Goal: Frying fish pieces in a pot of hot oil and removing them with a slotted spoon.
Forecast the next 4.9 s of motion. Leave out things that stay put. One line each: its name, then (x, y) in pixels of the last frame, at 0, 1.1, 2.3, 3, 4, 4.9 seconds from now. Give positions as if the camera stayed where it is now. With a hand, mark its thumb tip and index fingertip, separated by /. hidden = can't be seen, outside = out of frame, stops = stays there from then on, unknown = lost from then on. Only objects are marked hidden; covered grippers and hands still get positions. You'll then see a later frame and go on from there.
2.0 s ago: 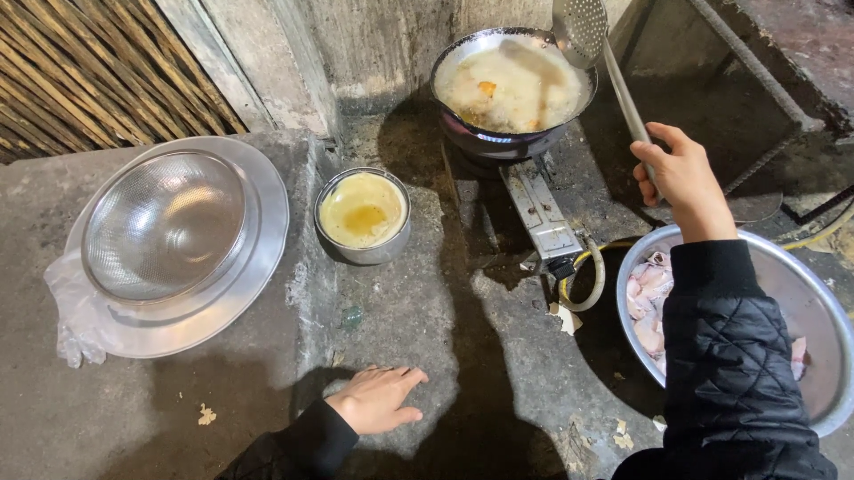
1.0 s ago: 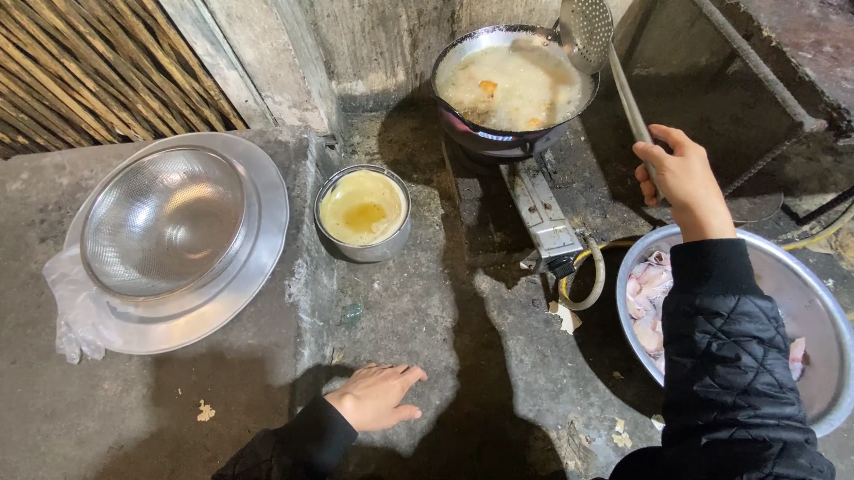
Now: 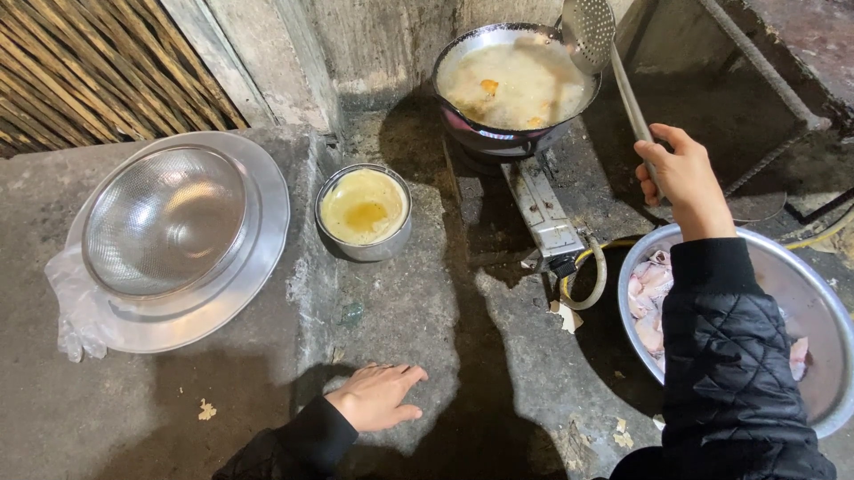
metal slotted spoon: (619, 73) (616, 76) (616, 76) (586, 97) (548, 129) (534, 124)
batch of golden fried fish pieces: (515, 88) (515, 88) (515, 88) (515, 88) (485, 88) (495, 83)
right hand: (640, 145)/(649, 126) (636, 146)/(646, 128) (637, 147)/(645, 129) (607, 157)/(614, 143) (598, 141)/(570, 148) (583, 155)/(563, 153)

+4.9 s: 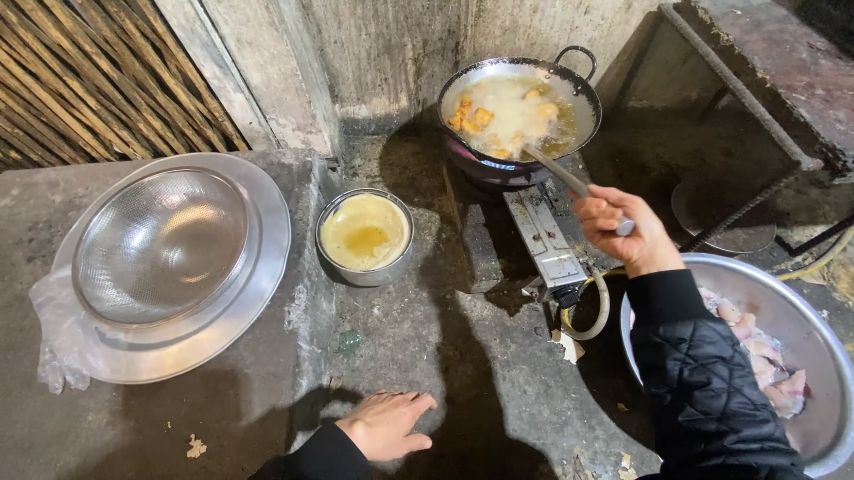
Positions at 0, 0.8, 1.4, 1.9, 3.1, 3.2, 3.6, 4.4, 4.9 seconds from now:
metal slotted spoon: (542, 159) (558, 157) (570, 149) (582, 149) (631, 106) (637, 94) (622, 104) (586, 119) (538, 126)
batch of golden fried fish pieces: (504, 119) (525, 112) (536, 110) (526, 118) (518, 127) stops
right hand: (590, 191)/(570, 188) (598, 195)/(595, 193) (607, 196)/(620, 200) (634, 193)/(623, 185) (631, 185)/(637, 172) (636, 183)/(636, 155) (630, 182)/(631, 157) (603, 193)/(599, 178) (560, 209)/(573, 178)

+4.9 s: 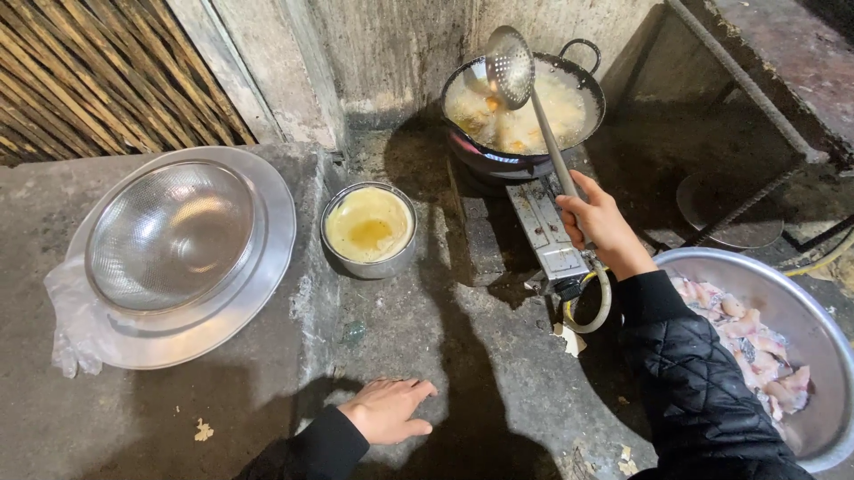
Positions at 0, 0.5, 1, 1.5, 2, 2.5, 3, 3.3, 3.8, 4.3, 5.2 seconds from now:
metal slotted spoon: (540, 117) (542, 119) (558, 125) (563, 129) (574, 134) (618, 86) (679, 66) (662, 82) (633, 134) (626, 131) (647, 103)
right hand: (562, 199)/(575, 170) (597, 199)/(589, 167) (624, 199)/(604, 168) (630, 200)/(612, 170) (650, 195)/(631, 169) (675, 166)/(667, 134) (672, 170)/(673, 159) (665, 172)/(667, 167) (604, 161)/(618, 170) (598, 161)/(614, 171) (634, 162)/(647, 172)

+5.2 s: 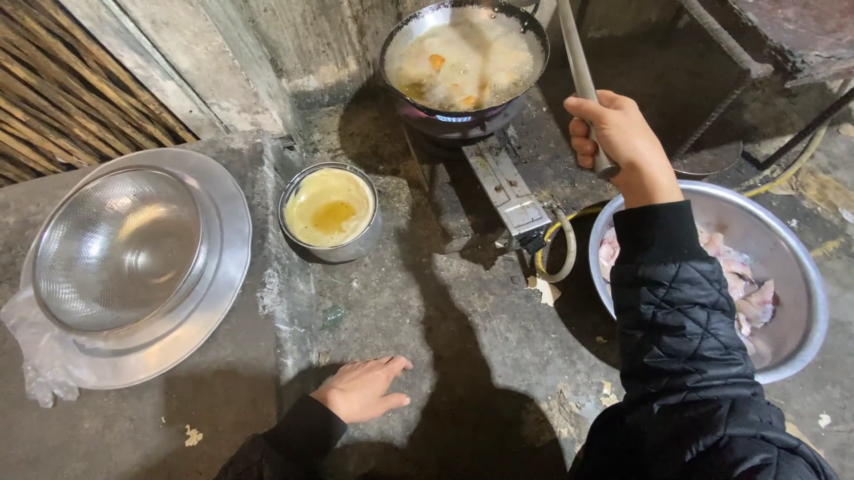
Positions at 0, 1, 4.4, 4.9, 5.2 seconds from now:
metal slotted spoon: (571, 33) (558, 34) hidden (478, 109) (481, 108)
clear plastic glove: (40, 349) (40, 349) (24, 243) (134, 265) (134, 265)
batch of golden fried fish pieces: (460, 67) (460, 67) hidden (435, 64) (446, 60)
left hand: (406, 398)/(407, 369) (407, 397)/(407, 370) (92, 308)/(75, 300) (183, 328)/(164, 307) (364, 389)/(367, 362)

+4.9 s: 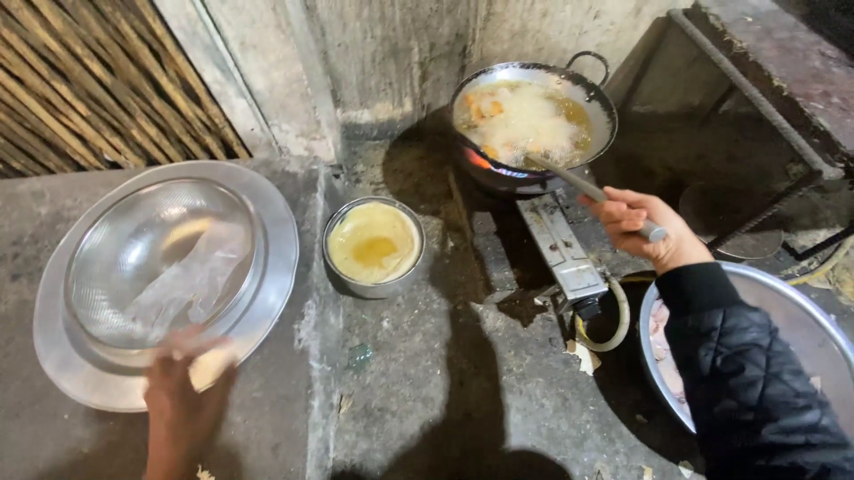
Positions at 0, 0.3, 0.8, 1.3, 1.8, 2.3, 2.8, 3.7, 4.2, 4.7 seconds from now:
metal slotted spoon: (560, 173) (563, 172) (584, 175) (592, 170) (594, 171) (585, 174) (577, 172) (601, 156) (648, 136) (611, 146)
batch of golden fried fish pieces: (514, 123) (529, 120) (545, 131) (552, 128) (540, 131) (539, 127) (544, 121) (565, 107) (615, 93) (573, 101)
left hand: (232, 364)/(219, 340) (442, 468)/(442, 434) (528, 477)/(525, 447) (520, 479)/(517, 449) outside/(523, 450) outside/(529, 451) outside/(527, 454) outside/(529, 453) (533, 478)/(532, 455) outside/(532, 456)
right hand: (607, 191)/(579, 197) (601, 197)/(581, 201) (622, 195)/(605, 202) (635, 195)/(621, 201) (643, 191)/(621, 199) (630, 195)/(608, 199) (613, 214)/(627, 227) (644, 213)/(634, 203) (668, 194)/(681, 187) (630, 209)/(624, 190)

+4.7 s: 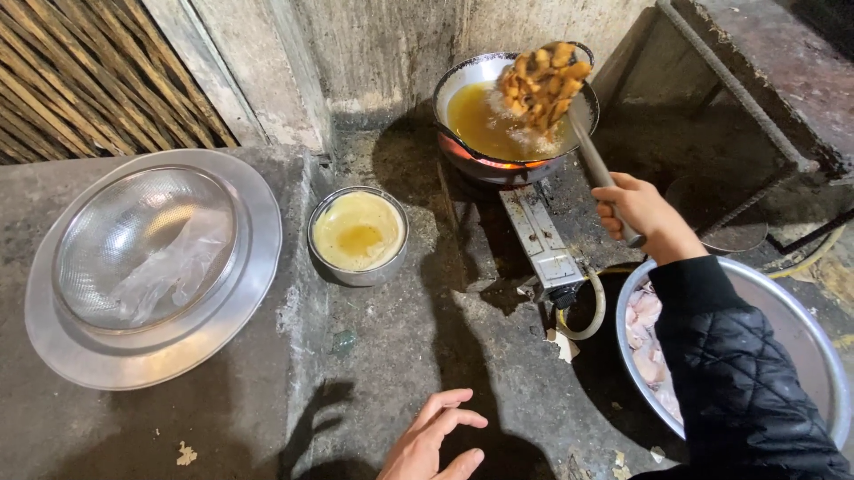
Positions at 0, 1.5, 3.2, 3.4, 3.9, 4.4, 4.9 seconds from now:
metal slotted spoon: (579, 133) (532, 140) (602, 88) (608, 97) (574, 88) (552, 83) (606, 117)
clear plastic glove: (169, 272) (169, 272) (169, 272) (168, 276) (40, 465) outside outside
steel mesh strainer bowl: (144, 251) (144, 251) (139, 247) (140, 255) outside outside outside
batch of golden fried fish pieces: (542, 88) (504, 120) stops
left hand: (482, 447)/(485, 427) (479, 451)/(485, 428) (225, 292)/(226, 289) (209, 313)/(206, 317) outside outside/(188, 479) outside/(477, 418)
right hand: (596, 195)/(593, 177) (575, 228)/(571, 197) (607, 183)/(618, 154) (613, 189)/(628, 156) (562, 190)/(576, 201) (585, 193)/(594, 200) (610, 196)/(619, 172)

